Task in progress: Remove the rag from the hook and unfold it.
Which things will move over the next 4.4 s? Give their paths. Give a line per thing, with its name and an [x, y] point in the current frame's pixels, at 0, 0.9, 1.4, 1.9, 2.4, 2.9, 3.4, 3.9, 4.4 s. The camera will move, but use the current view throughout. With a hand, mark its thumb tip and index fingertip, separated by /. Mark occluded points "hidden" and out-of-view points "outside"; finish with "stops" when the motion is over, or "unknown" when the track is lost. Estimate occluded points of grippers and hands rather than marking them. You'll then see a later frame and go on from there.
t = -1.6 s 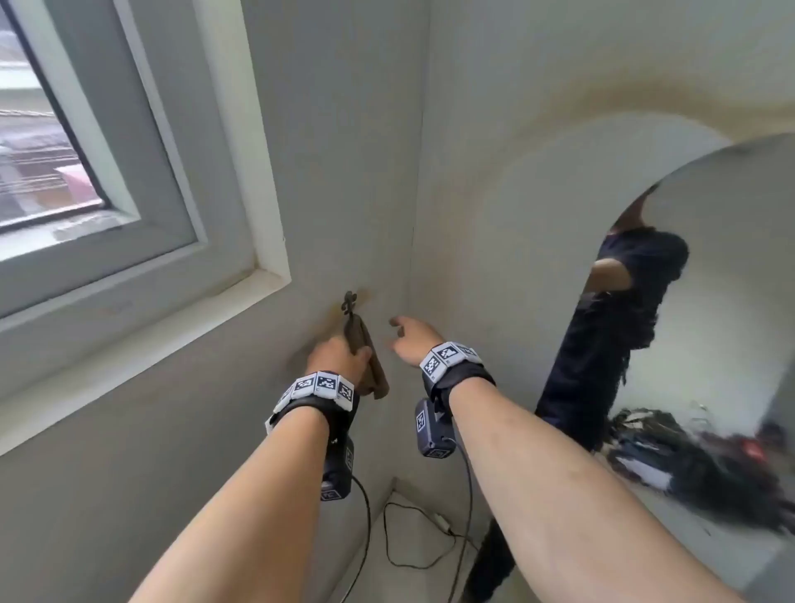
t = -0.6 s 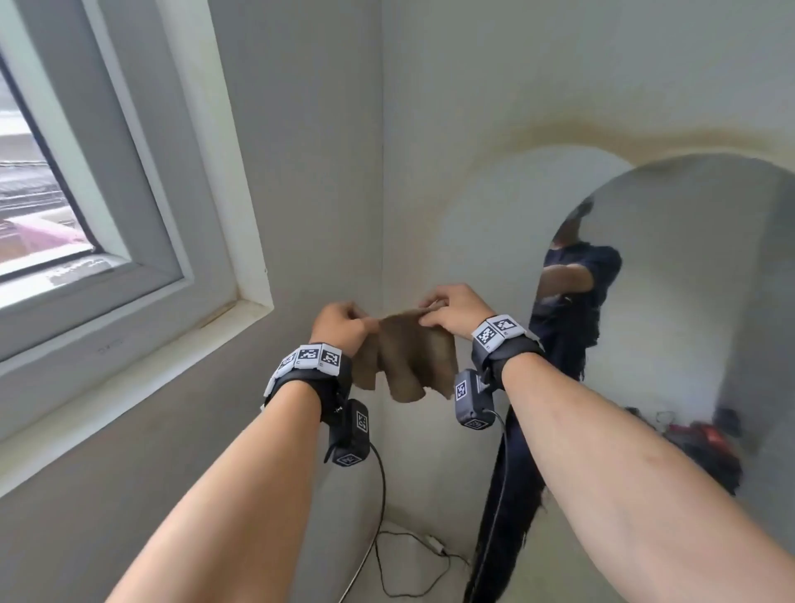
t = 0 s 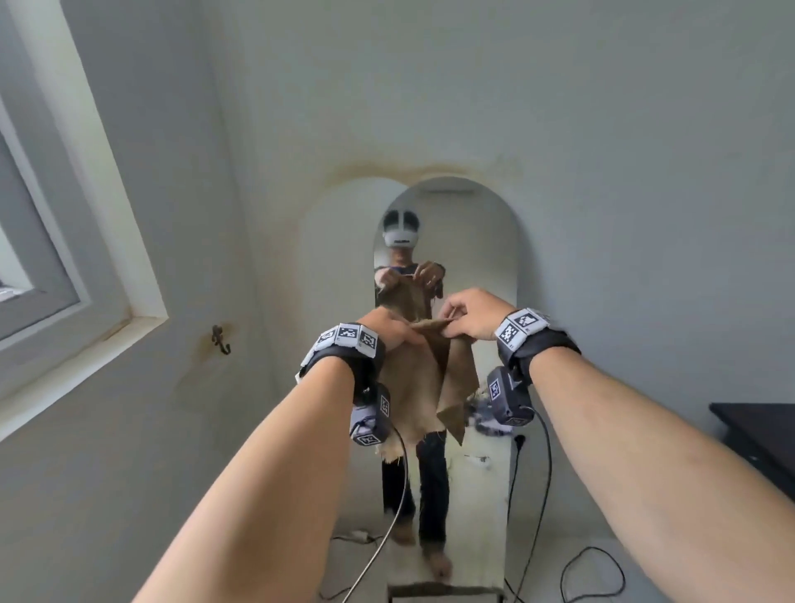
brown rag: [425, 379] [503, 335] [495, 338] [501, 342] [513, 329] [510, 318] [524, 350] [501, 292] [480, 268]
left hand: [425, 338]/[418, 338] [504, 281]/[487, 310] [491, 300]/[487, 307] [469, 303]/[459, 300] [480, 293]/[470, 291] [475, 283]/[464, 284] [555, 308]/[540, 299] [501, 268]/[498, 265] [451, 267]/[441, 257]
right hand: [444, 336]/[441, 328] [544, 337]/[527, 409] [521, 316]/[516, 331] [540, 312]/[538, 296] [554, 292]/[550, 285] [556, 289]/[555, 290] [524, 290]/[521, 293] [508, 266]/[471, 295] [481, 252]/[478, 257]

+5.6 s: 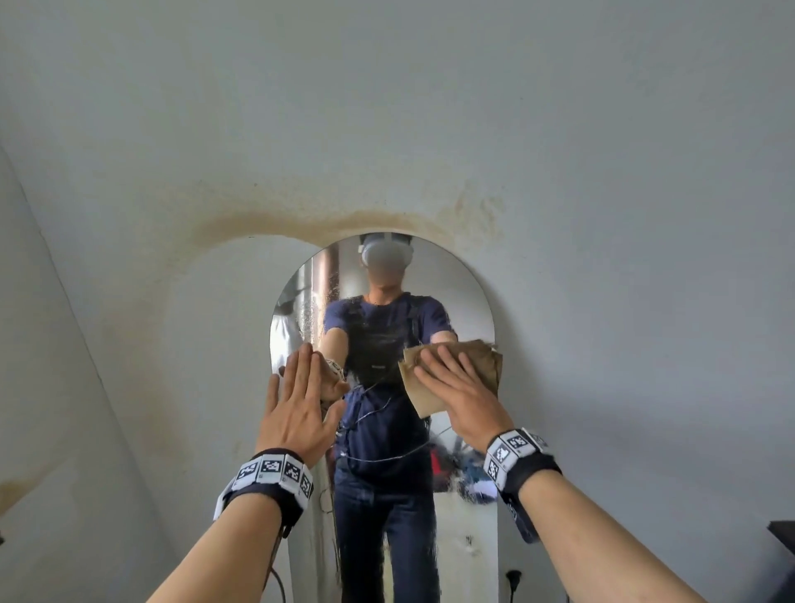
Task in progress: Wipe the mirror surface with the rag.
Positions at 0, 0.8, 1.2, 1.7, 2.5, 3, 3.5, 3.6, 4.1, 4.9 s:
brown rag: [447, 375] [410, 204] [387, 391] [382, 314] [354, 413] [354, 239] [343, 400] [351, 424] [365, 292] [344, 457]
left hand: [341, 394]/[314, 350] [324, 387]/[296, 343] [309, 387]/[298, 348] [308, 392]/[292, 347] [301, 414]/[289, 367] [307, 415]/[291, 371] [314, 428]/[286, 380] [323, 443]/[290, 383] [312, 429]/[293, 386] [303, 457]/[299, 411]
right hand: [455, 399]/[417, 363] [426, 231]/[417, 182] [392, 413]/[353, 379] [410, 293]/[396, 255] [358, 432]/[319, 405] [338, 259]/[314, 210] [335, 429]/[307, 401] [345, 449]/[314, 423] [379, 290]/[377, 253] [368, 459]/[333, 430]

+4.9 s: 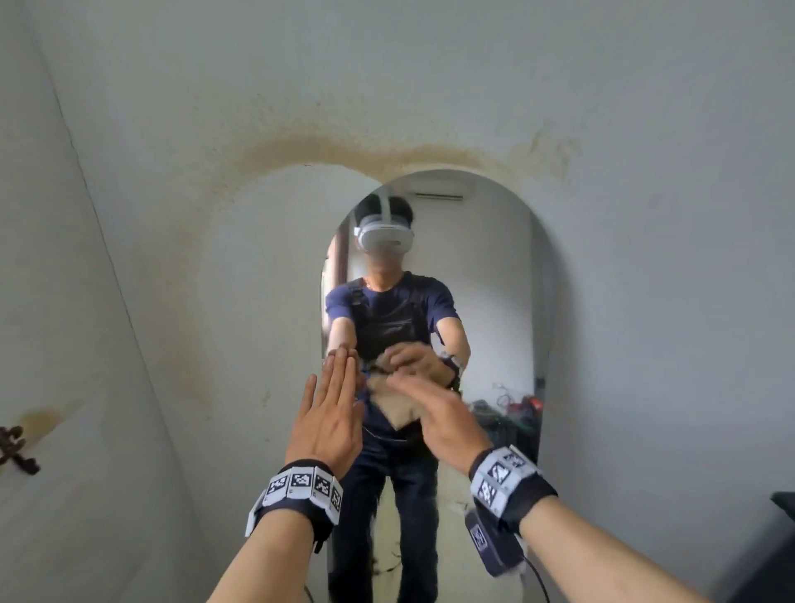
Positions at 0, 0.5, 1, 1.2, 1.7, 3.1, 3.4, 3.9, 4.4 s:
brown rag: [400, 400] [444, 336] [429, 506] [486, 455] [508, 448] [459, 554] [448, 599] [468, 453] [415, 596]
left hand: [356, 399]/[350, 354] [371, 414]/[355, 373] [371, 488]/[355, 450] [370, 512]/[358, 478] [373, 521]/[357, 482] [374, 559]/[357, 523] [376, 565]/[358, 523] [371, 561]/[354, 522] [368, 554]/[354, 517]
right hand: [424, 404]/[390, 373] [446, 360]/[411, 325] [449, 504]/[417, 490] [525, 451]/[514, 422] [509, 462]/[484, 433] [463, 567]/[427, 546] outside/[423, 588] [458, 455]/[447, 419] outside/[382, 590]

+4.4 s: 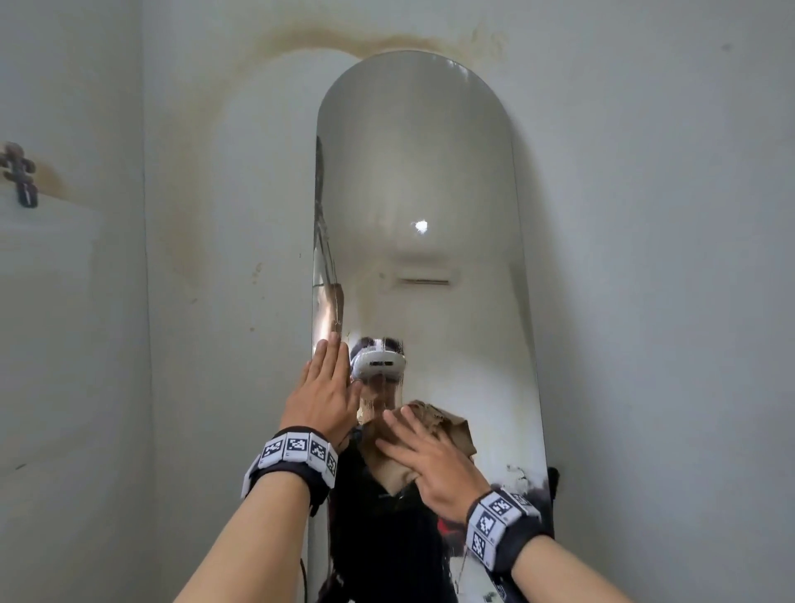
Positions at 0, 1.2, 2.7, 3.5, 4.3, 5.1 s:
brown rag: [416, 444] [389, 89] [390, 393] [382, 455] [439, 340] [371, 532]
left hand: [358, 374]/[343, 337] [338, 279]/[331, 252] [340, 375]/[338, 339] [329, 387]/[336, 346] [336, 387]/[336, 345] [340, 392]/[337, 348]
right hand: [417, 465]/[376, 432] [402, 93]/[395, 59] [401, 363]/[374, 349] [383, 485]/[345, 447] [457, 316]/[463, 296] [392, 557]/[368, 533]

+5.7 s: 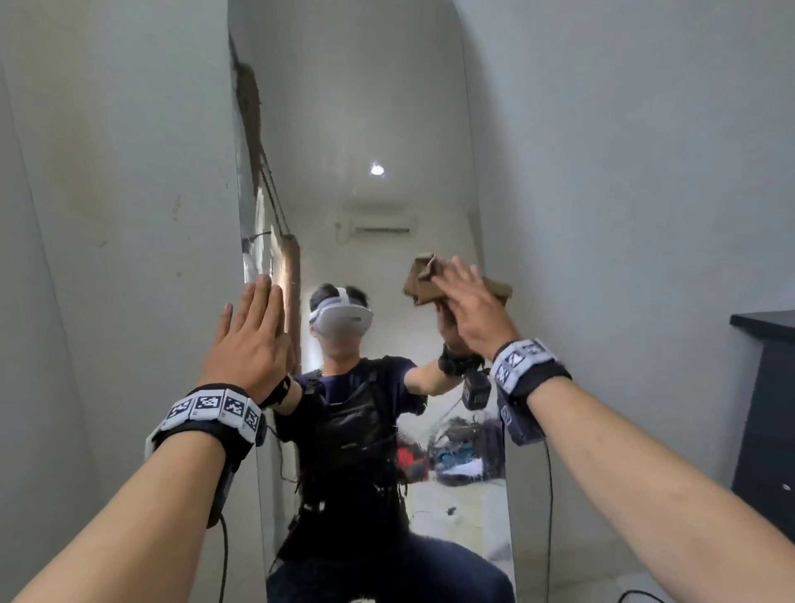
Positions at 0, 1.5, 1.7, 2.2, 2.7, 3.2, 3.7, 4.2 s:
brown rag: [450, 283] [476, 523] [478, 576] [437, 390] [389, 505] [391, 573] [368, 410] outside
left hand: [281, 334]/[274, 287] [293, 419]/[280, 374] stops
right hand: [454, 297]/[436, 271] [489, 555]/[458, 524] outside/[463, 585] [479, 409]/[454, 376] [403, 504]/[393, 509] [422, 569]/[388, 544] [371, 422]/[340, 394] outside

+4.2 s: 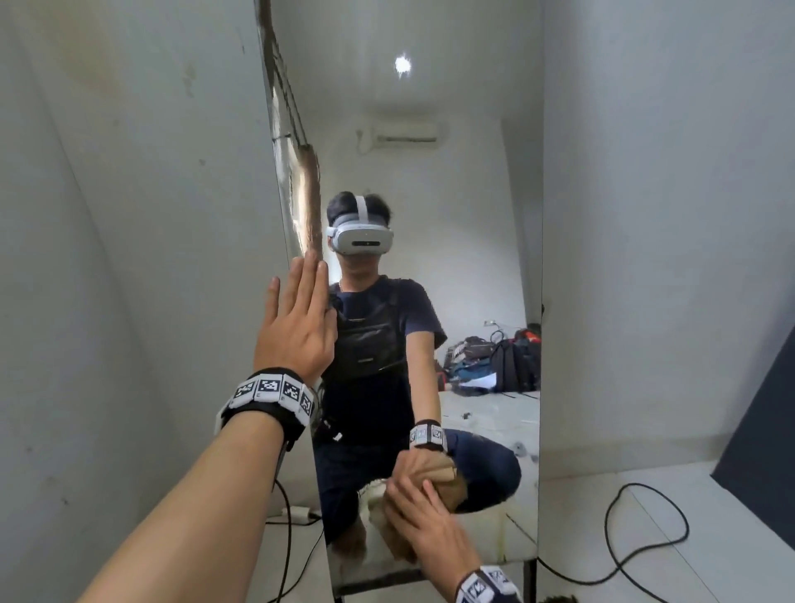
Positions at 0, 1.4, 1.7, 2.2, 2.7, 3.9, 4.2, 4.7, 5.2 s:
brown rag: [412, 504] [356, 340] [360, 444] [390, 592] [482, 418] [502, 427] [496, 598] [526, 392] [516, 529]
left hand: [328, 309]/[318, 265] [299, 381]/[300, 337] [305, 400]/[304, 356] [341, 526]/[343, 478] [369, 525]/[361, 473] [373, 565]/[360, 512] [368, 567]/[355, 515] [366, 546]/[345, 497] [367, 546]/[346, 498]
right hand: [414, 515]/[389, 491] [345, 378]/[318, 335] [356, 480]/[326, 450] outside/[366, 599] [518, 432]/[491, 398] [501, 447]/[479, 409] outside/[467, 589] [550, 416]/[524, 370] [532, 551]/[504, 507]

